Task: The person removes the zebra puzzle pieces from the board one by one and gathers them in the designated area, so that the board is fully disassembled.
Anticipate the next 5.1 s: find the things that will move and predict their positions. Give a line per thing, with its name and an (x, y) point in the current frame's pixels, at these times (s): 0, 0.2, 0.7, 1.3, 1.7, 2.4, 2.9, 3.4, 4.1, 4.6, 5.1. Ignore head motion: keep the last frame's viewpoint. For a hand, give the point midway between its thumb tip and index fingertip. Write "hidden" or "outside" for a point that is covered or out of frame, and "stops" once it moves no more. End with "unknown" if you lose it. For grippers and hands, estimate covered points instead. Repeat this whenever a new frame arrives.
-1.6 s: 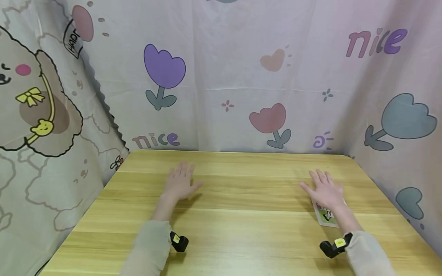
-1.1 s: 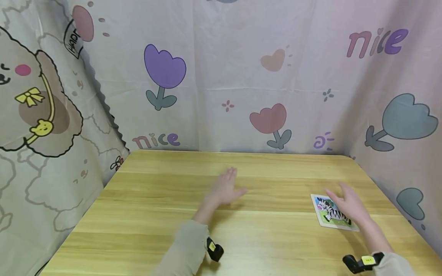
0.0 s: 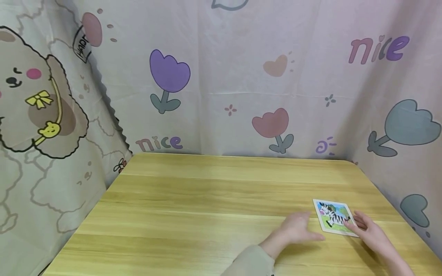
square wooden zebra puzzle board: (336, 218) (335, 218) (332, 217) (312, 209) (301, 205) (278, 204) (261, 201) (248, 202) (243, 206) stops
blue zebra-ear corner puzzle piece: (323, 206) (323, 207) (319, 207) (301, 199) (290, 196) (269, 194) (252, 193) (239, 193) (235, 197) stops
zebra-mane and tree puzzle piece: (332, 208) (332, 208) (328, 207) (310, 201) (299, 198) (277, 195) (260, 194) (248, 194) (243, 198) stops
sky and greenery corner puzzle piece: (342, 209) (341, 210) (337, 209) (319, 202) (307, 198) (285, 197) (268, 194) (257, 194) (252, 199) stops
pink zebra-muzzle puzzle piece: (325, 215) (325, 214) (320, 214) (302, 206) (291, 203) (268, 201) (252, 199) (239, 200) (234, 204) stops
striped zebra-body puzzle piece: (336, 218) (335, 218) (331, 217) (312, 209) (300, 205) (278, 204) (261, 201) (248, 202) (243, 206) stops
left hand: (316, 228) (322, 231) (326, 235) (311, 225) (298, 221) (274, 219) (254, 216) (237, 215) (229, 221) (230, 222) (235, 232)
right hand: (350, 218) (349, 218) (346, 220) (324, 215) (311, 210) (287, 209) (269, 208) (257, 210) (251, 216) (253, 209) (250, 200)

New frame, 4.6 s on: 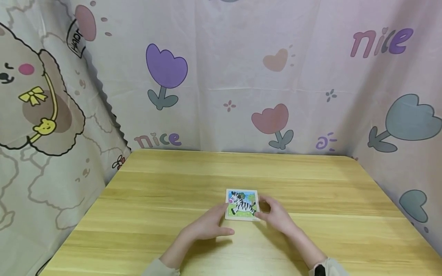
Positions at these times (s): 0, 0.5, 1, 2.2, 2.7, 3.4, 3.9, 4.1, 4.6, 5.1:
blue zebra-ear corner puzzle piece: (233, 195) (234, 196) (234, 195) (234, 194) (234, 193) (247, 189) (270, 189) (272, 189) (268, 187) (267, 187)
left hand: (229, 219) (234, 229) (234, 233) unknown
right hand: (252, 206) (249, 196) (233, 194) (227, 198) (228, 195) (244, 189) (266, 188) (269, 188) (266, 186) (266, 186)

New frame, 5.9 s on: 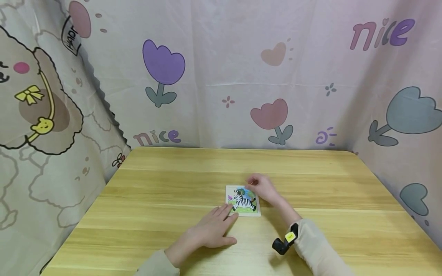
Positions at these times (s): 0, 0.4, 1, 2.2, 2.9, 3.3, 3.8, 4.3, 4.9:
zebra-mane and tree puzzle piece: (242, 192) (242, 192) (241, 191) (241, 189) (241, 189) (241, 189) (242, 188) (262, 183) (285, 182)
right hand: (242, 185) (234, 193) (231, 195) (233, 191) (233, 190) (233, 190) (234, 189) (256, 184) (282, 182)

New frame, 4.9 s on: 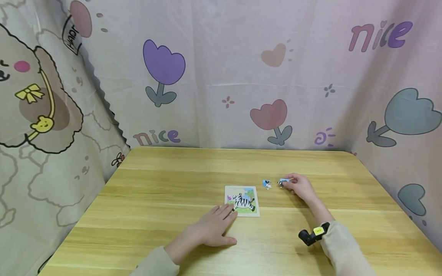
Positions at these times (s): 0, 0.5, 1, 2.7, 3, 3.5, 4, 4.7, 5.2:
sky and greenery corner puzzle piece: (249, 192) (249, 192) (249, 192) (250, 191) (249, 190) (251, 187) (278, 185) (298, 186) (294, 185)
right hand: (281, 182) (277, 184) (277, 180) (246, 194) (246, 194) (251, 188) (277, 185) (297, 184) (294, 185)

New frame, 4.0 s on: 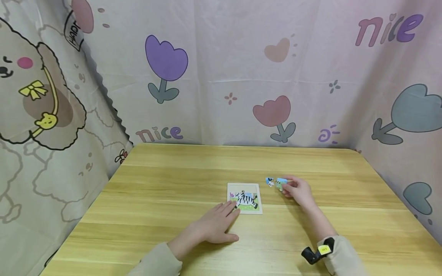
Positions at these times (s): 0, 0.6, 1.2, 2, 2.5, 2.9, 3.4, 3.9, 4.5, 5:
sky and greenery corner puzzle piece: (281, 183) (301, 184) (297, 183) stops
pink zebra-muzzle puzzle piece: (234, 195) (234, 195) (234, 195) (234, 195) (234, 195) (234, 195) (234, 195) (235, 194) (246, 187) (274, 189)
right hand: (280, 183) (300, 182) (297, 183) (293, 178) (258, 179) (236, 188) (232, 198) (233, 198) (243, 189) (273, 191)

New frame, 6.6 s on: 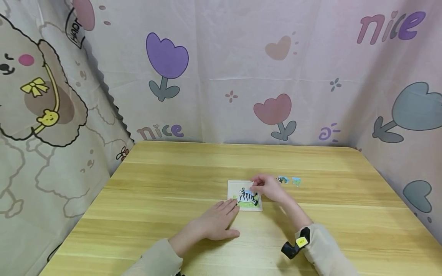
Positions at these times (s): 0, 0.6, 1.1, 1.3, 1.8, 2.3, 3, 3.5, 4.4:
striped zebra-body puzzle piece: (244, 195) (244, 194) (244, 193) (245, 191) (254, 190) (287, 190) stops
right hand: (247, 187) (241, 197) (241, 198) (241, 197) (253, 191) (285, 190) (283, 190) (261, 188) (251, 197)

